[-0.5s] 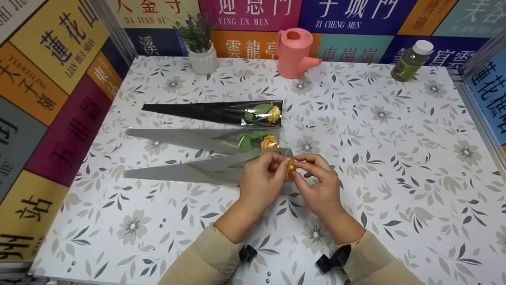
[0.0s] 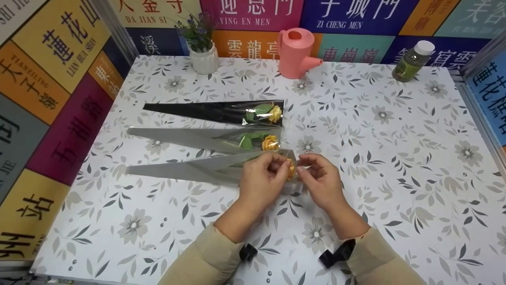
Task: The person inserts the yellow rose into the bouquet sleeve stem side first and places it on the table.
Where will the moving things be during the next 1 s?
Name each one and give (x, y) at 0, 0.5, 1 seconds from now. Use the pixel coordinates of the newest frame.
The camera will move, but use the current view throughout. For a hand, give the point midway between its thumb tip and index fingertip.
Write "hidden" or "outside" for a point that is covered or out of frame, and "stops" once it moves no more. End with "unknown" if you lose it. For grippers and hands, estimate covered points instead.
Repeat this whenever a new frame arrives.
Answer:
grey translucent bouquet sleeve: (219, 169) (218, 173) (209, 175)
yellow rose: (290, 169) (279, 178) (269, 186)
left hand: (292, 159) (292, 161) (256, 163)
right hand: (302, 161) (293, 174) (289, 171)

